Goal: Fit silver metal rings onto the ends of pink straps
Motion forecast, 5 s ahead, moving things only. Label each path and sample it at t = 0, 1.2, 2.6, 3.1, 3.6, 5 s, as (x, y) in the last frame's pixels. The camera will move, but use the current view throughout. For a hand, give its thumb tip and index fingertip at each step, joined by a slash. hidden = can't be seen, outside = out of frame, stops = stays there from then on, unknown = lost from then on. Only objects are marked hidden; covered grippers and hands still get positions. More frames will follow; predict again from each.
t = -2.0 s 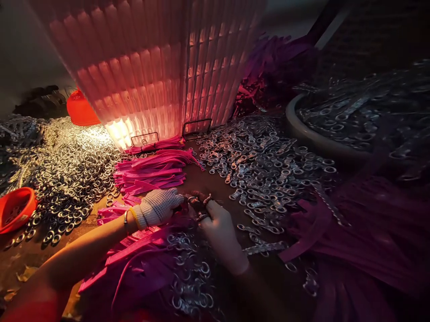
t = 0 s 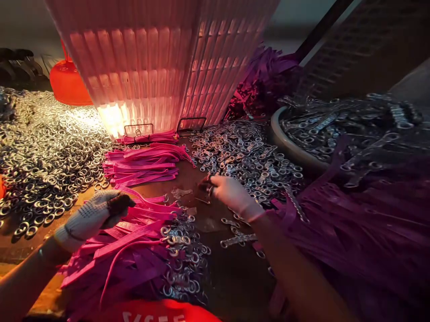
silver metal ring clasp: hidden (162, 211) (178, 191) (164, 193) (161, 211) hidden
pink strap: hidden hidden hidden (150, 190) (151, 229) hidden
left hand: (128, 199)/(130, 207) (155, 224)/(157, 222) unknown
right hand: (202, 187)/(204, 188) (165, 222)/(155, 205) (183, 199)/(176, 196) (175, 203)/(164, 199) (169, 220)/(164, 220) (229, 174)/(229, 172)

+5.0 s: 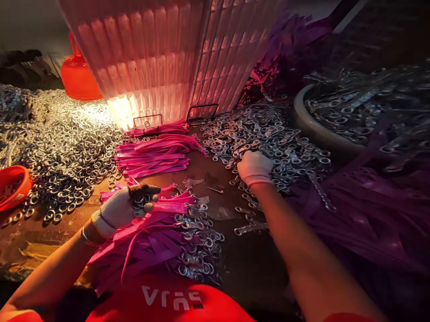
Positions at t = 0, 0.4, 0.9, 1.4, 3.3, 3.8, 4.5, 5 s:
silver metal ring clasp: hidden hidden (174, 203) (175, 201) (185, 169) (171, 188) (170, 201) hidden
pink strap: hidden hidden hidden hidden (166, 157) (162, 202) (157, 218) (160, 194)
left hand: (149, 189)/(159, 193) (156, 189)/(162, 201) (158, 222)/(169, 211) (164, 208)/(163, 216) (173, 159)/(168, 162) (172, 193)/(161, 199) (167, 205)/(168, 212) (140, 182)/(143, 192)
right hand: (244, 161)/(244, 160) (237, 162)/(235, 159) (178, 212)/(166, 193) (178, 208)/(167, 188) (190, 178)/(179, 170) (179, 194)/(174, 196) (176, 211)/(175, 204) (228, 174)/(225, 171)

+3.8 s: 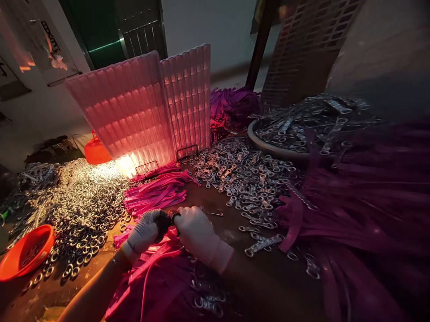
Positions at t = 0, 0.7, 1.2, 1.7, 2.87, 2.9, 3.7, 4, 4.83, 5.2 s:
silver metal ring clasp: (173, 217) (176, 231) hidden hidden hidden hidden hidden hidden hidden hidden
pink strap: (168, 232) (167, 250) (167, 226) hidden hidden hidden hidden hidden hidden hidden
silver metal ring clasp: hidden hidden hidden hidden (181, 221) (182, 220) (185, 208) (176, 215) (174, 233) (189, 240)
pink strap: hidden hidden hidden hidden hidden hidden (173, 205) (170, 226) (169, 252) (164, 231)
left hand: (173, 220)/(167, 228) (173, 234)/(176, 242) (149, 217)/(153, 226) (166, 223)/(169, 229) (175, 218)/(172, 225) (176, 215)/(173, 221) (177, 201)/(177, 201) (169, 209)/(168, 221) (169, 238)/(170, 248) (147, 231)/(150, 227)
right hand: (181, 222)/(178, 226) (183, 241)/(182, 235) (222, 200)/(221, 199) (230, 195)/(229, 196) (186, 231)/(182, 233) (186, 228)/(182, 231) (195, 218)/(184, 214) (188, 224)/(182, 225) (182, 242)/(181, 240) (188, 246)/(191, 242)

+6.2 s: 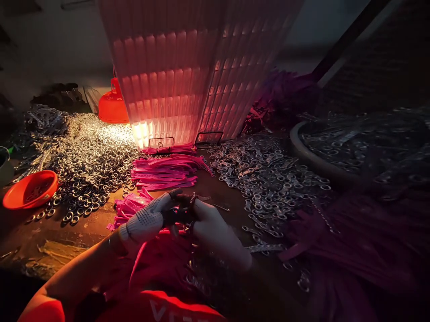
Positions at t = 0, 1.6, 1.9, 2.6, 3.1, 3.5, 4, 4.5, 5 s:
silver metal ring clasp: (183, 210) (205, 190) (201, 189) (183, 197) (183, 202) (185, 206) (193, 227) (193, 227) hidden
pink strap: hidden hidden hidden (181, 208) (176, 210) (178, 218) (168, 218) (168, 218) hidden
right hand: (181, 221)/(169, 202) (206, 196)/(197, 190) (203, 197)/(193, 188) (193, 204)/(189, 209) (195, 213)/(188, 209) (188, 216)/(187, 214) (235, 197)/(233, 195) (250, 199)/(246, 196) (188, 222)/(176, 214)

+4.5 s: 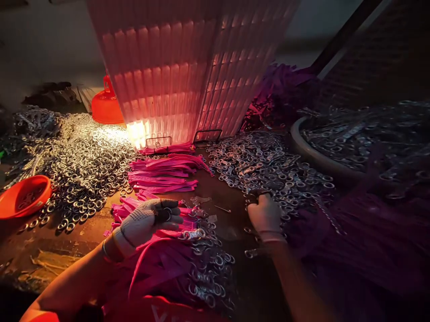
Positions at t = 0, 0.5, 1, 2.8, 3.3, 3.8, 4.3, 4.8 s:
silver metal ring clasp: hidden (186, 234) (189, 229) (204, 196) (192, 199) (179, 203) (180, 213) (196, 234)
pink strap: hidden hidden hidden (174, 173) (180, 183) (172, 215) (171, 227) (167, 226)
left hand: (174, 213)/(177, 205) (182, 222)/(191, 224) (185, 220)/(189, 219) (180, 179)/(183, 181) (178, 182)/(175, 189) (169, 213)/(175, 217) (172, 215)/(175, 222) (152, 191)/(160, 197)
right hand: (252, 200)/(247, 196) (189, 229)/(176, 221) (195, 226)/(184, 209) (204, 205)/(195, 195) unknown

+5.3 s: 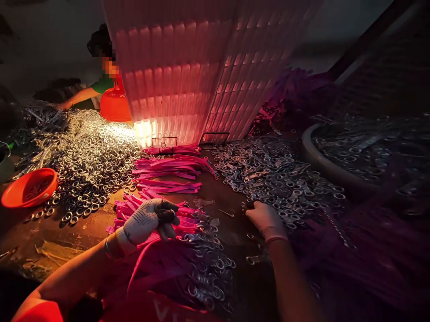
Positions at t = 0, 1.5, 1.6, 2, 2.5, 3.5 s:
silver metal ring clasp: hidden (201, 205) (201, 201) (182, 204) (184, 220) (200, 232)
pink strap: hidden (179, 175) (177, 181) (171, 214) (171, 232) (169, 227)
left hand: (175, 213)/(175, 212) (190, 180)/(187, 181) unknown
right hand: (249, 211)/(246, 210) (207, 215)/(196, 207) (209, 214)/(197, 204) (195, 216)/(187, 216) (199, 232)/(190, 226) (252, 237)/(246, 238)

